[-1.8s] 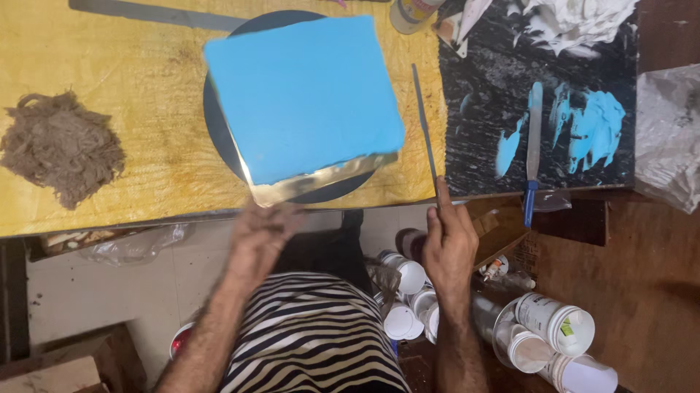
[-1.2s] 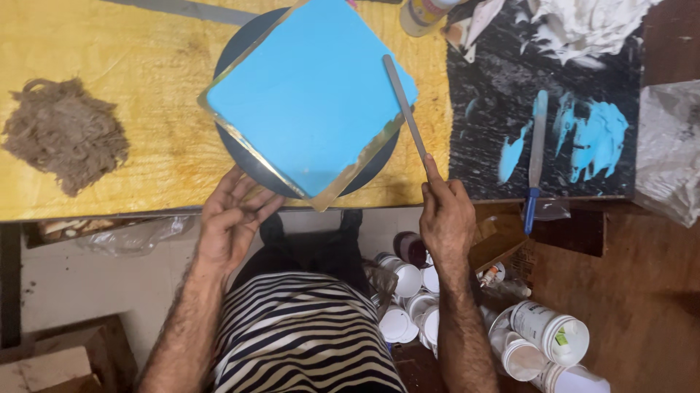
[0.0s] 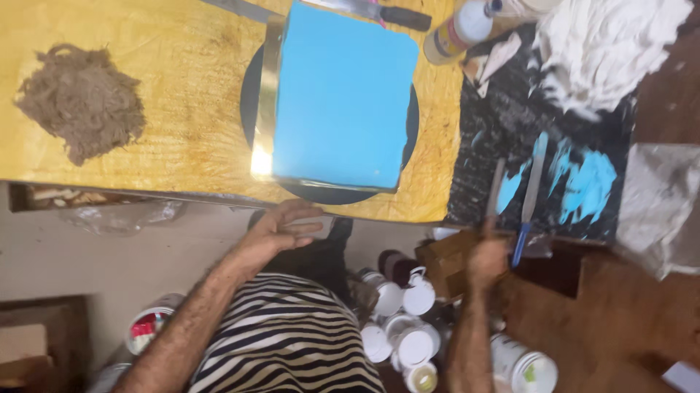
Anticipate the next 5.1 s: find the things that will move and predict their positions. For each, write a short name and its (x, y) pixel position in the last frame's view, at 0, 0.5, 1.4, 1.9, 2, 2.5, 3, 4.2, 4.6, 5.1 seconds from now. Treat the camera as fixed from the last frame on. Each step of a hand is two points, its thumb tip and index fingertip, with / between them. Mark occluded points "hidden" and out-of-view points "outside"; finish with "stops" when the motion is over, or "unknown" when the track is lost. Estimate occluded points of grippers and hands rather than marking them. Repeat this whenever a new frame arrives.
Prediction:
square blue cake on gold board: (341, 98) (344, 97) (345, 102) (331, 111) (334, 107) (358, 110) (367, 112) (359, 131) (355, 113) (366, 122)
round dark cake turntable: (329, 115) (340, 105) (339, 113) (318, 115) (320, 109) (342, 119) (353, 118) (344, 143) (339, 118) (354, 123)
long black-handled palette knife: (492, 213) (402, 174) (388, 214) (529, 240) (519, 241) (534, 219) (529, 197) (539, 224) (505, 221) (395, 186)
left hand: (298, 242)/(309, 203) (263, 148)/(273, 136) (257, 147)/(267, 133) (220, 144)/(231, 138) (230, 156)/(249, 149) (268, 171)/(274, 136) (241, 155)/(268, 129) (193, 140)/(223, 114) (230, 156)/(268, 144) (233, 158)/(263, 131)
right hand: (482, 239)/(493, 216) (426, 228)/(416, 198) (432, 251)/(402, 226) (520, 257)/(536, 243) (515, 250)/(531, 236) (518, 246)/(531, 224) (512, 248)/(522, 229) (520, 259)/(534, 236) (488, 240)/(498, 222) (441, 236)/(405, 201)

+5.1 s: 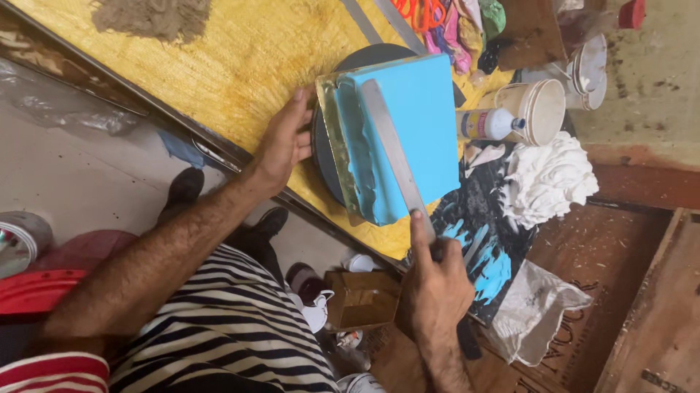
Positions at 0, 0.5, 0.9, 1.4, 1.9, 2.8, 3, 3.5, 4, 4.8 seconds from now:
square blue cake on gold board: (399, 133) (400, 136) (387, 138) (403, 147) (404, 141) (387, 130) stops
round dark cake turntable: (383, 129) (383, 128) (368, 132) (382, 142) (390, 133) (372, 129) stops
long black-handled palette knife: (411, 196) (393, 241) (421, 261) (424, 285) (400, 211) (485, 334) (454, 331) (417, 229) (443, 222) (438, 261)
blue-handled icing spatula: (474, 249) (474, 249) (474, 249) (474, 249) (474, 249) (474, 249) (474, 249) (488, 283) (463, 262) hidden
left hand: (294, 92)/(316, 87) (293, 80)/(316, 80) (278, 74)/(297, 69) (296, 118)/(314, 108) (302, 91)/(323, 92) (320, 257)/(326, 257) (364, 357)/(363, 346) (395, 298)/(393, 293) (425, 289)/(418, 293) (435, 288)/(421, 297)
right hand: (424, 256)/(418, 212) (418, 290)/(405, 252) (416, 312)/(426, 284) (424, 299)/(430, 289) (420, 274)/(416, 239) (463, 355)/(477, 335) (459, 349)/(462, 332) (474, 317)/(491, 309) (452, 307)/(467, 295) (469, 334)/(477, 324)

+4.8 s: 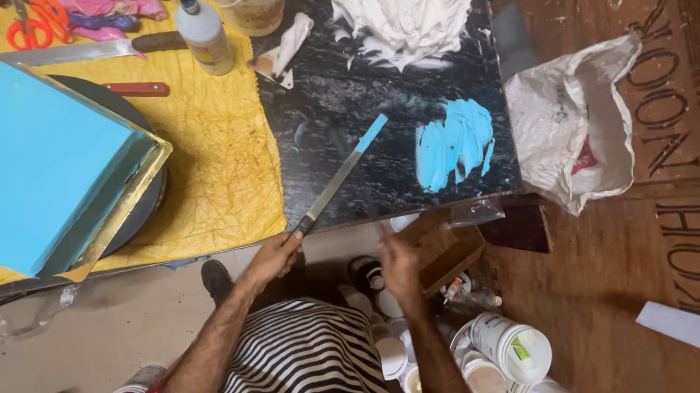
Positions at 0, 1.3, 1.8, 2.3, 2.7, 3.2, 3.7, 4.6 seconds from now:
long black-handled palette knife: (330, 191) (217, 192) (214, 189) (186, 229) stops
blue-handled icing spatula: hidden (325, 174) (391, 171) (378, 171) stops
white triangular serrated scraper: (273, 68) (273, 68) (273, 68) (273, 68) (279, 72) (283, 106) (234, 140) hidden
small clear plastic scraper: hidden hidden hidden hidden hidden (275, 77) (188, 106) hidden
left hand: (299, 235)/(297, 253) (211, 267)/(228, 274) (214, 260)/(230, 262) (152, 333)/(166, 324) (156, 364)/(167, 356) (145, 349)/(153, 344) (141, 339)/(150, 334) outside
right hand: (383, 244)/(385, 226) (347, 227)/(354, 206) (372, 201)/(377, 183) (281, 39)/(308, 14) (273, 78)/(272, 44) (285, 93)/(285, 85) (228, 124)/(240, 100) (267, 296)/(261, 285)

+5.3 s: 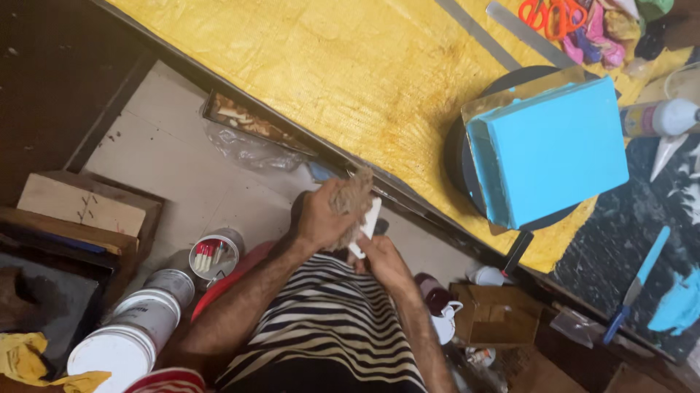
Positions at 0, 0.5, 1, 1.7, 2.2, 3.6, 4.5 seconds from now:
square blue cake on gold board: (552, 151) (552, 151) (552, 151) (552, 151) (552, 151) (553, 150) (541, 160)
brown frayed rag: (350, 202) (317, 158) (316, 146) (324, 182) (323, 123) stops
white triangular serrated scraper: (366, 227) (379, 214) (358, 204) (341, 239) hidden (593, 160) (553, 235)
left hand: (362, 208)/(347, 188) (325, 146)/(327, 151) (337, 150)/(319, 134) (337, 151)/(333, 148) (399, 175)/(390, 158) (498, 187)/(461, 176) (496, 208)/(461, 196)
right hand: (354, 237)/(347, 261) (371, 230)/(360, 254) (353, 227)/(349, 253) (362, 259)/(364, 263) (446, 280)/(443, 278) (591, 187)/(609, 175) (572, 257)/(583, 245)

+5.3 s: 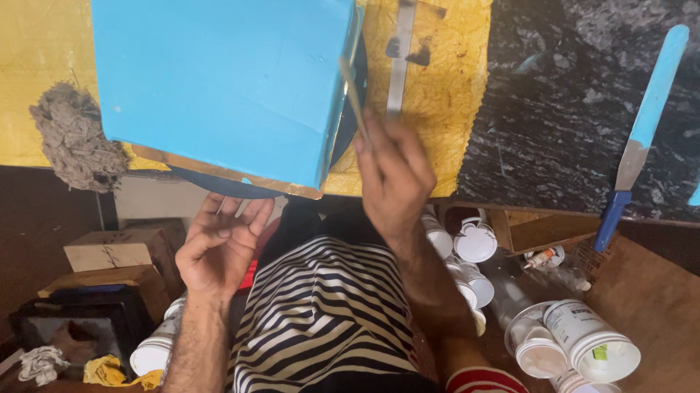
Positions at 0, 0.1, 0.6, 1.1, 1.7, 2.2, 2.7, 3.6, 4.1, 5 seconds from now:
square blue cake on gold board: (224, 82) (220, 84) (226, 70) (235, 78) (211, 68) (195, 43) (216, 58) (211, 87) (217, 82) (209, 83)
round dark cake turntable: (243, 87) (242, 90) (244, 76) (241, 79) (226, 70) (214, 46) (233, 62) (232, 80) (236, 84) (238, 80)
white triangular serrated scraper: (353, 96) (344, 113) (347, 180) (388, 58) (304, 157) (512, 148) outside (342, 163) (353, 44) (353, 148)
left hand: (226, 232)/(234, 177) (227, 232)/(234, 176) (253, 228)/(253, 173) (234, 222)/(234, 177) (216, 228)/(209, 165) (209, 214)/(205, 167) (194, 219)/(184, 163) (241, 236)/(232, 177) (228, 238)/(232, 182) (276, 246)/(276, 188)
right hand: (357, 140)/(366, 112) (352, 158)/(361, 132) (358, 215)/(364, 194) (405, 105)/(410, 81) (356, 186)/(357, 165) (508, 172)/(514, 152) (358, 38)/(363, 3) (372, 192)/(374, 172) (371, 99)/(376, 72) (379, 188)/(383, 168)

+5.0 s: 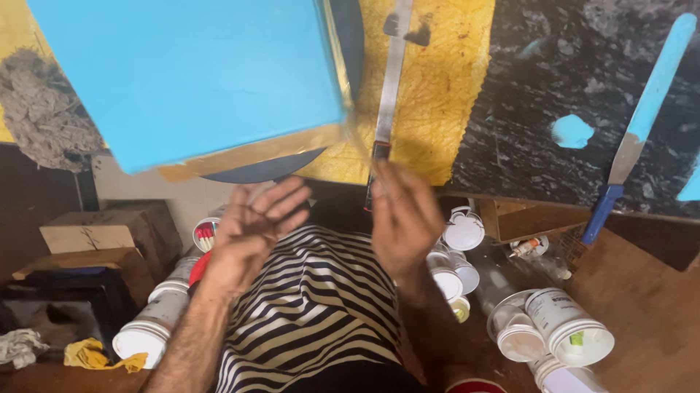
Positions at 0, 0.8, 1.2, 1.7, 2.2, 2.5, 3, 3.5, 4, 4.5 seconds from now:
square blue cake on gold board: (191, 66) (198, 58) (209, 33) (186, 54) (153, 64) stops
round dark cake turntable: (224, 63) (213, 58) (224, 39) (207, 57) (180, 64) stops
brown frayed rag: (46, 109) (46, 109) (46, 109) (46, 109) (46, 109) (51, 104) (122, 218) outside outside outside
white triangular serrated scraper: (357, 142) (444, 152) (530, 209) outside outside stops
small clear plastic scraper: (409, 19) (409, 19) (409, 19) (409, 19) (411, 44) (391, 219) (205, 234) outside (2, 223) (84, 230)
left hand: (268, 242)/(267, 181) (250, 223)/(244, 171) (279, 169)/(265, 147) (268, 181)/(256, 158) (79, 171)/(37, 155) (67, 93)/(1, 72) (108, 216)/(76, 184) outside outside (81, 221)/(65, 179)
right hand: (377, 182)/(382, 161) (461, 180)/(462, 160) (496, 210)/(502, 191) (470, 57)/(467, 37) (407, 57)/(423, 50) (395, 220)/(409, 208) (119, 217)/(132, 217) (16, 235)/(42, 236) (24, 222)/(38, 210) (115, 244)/(115, 229)

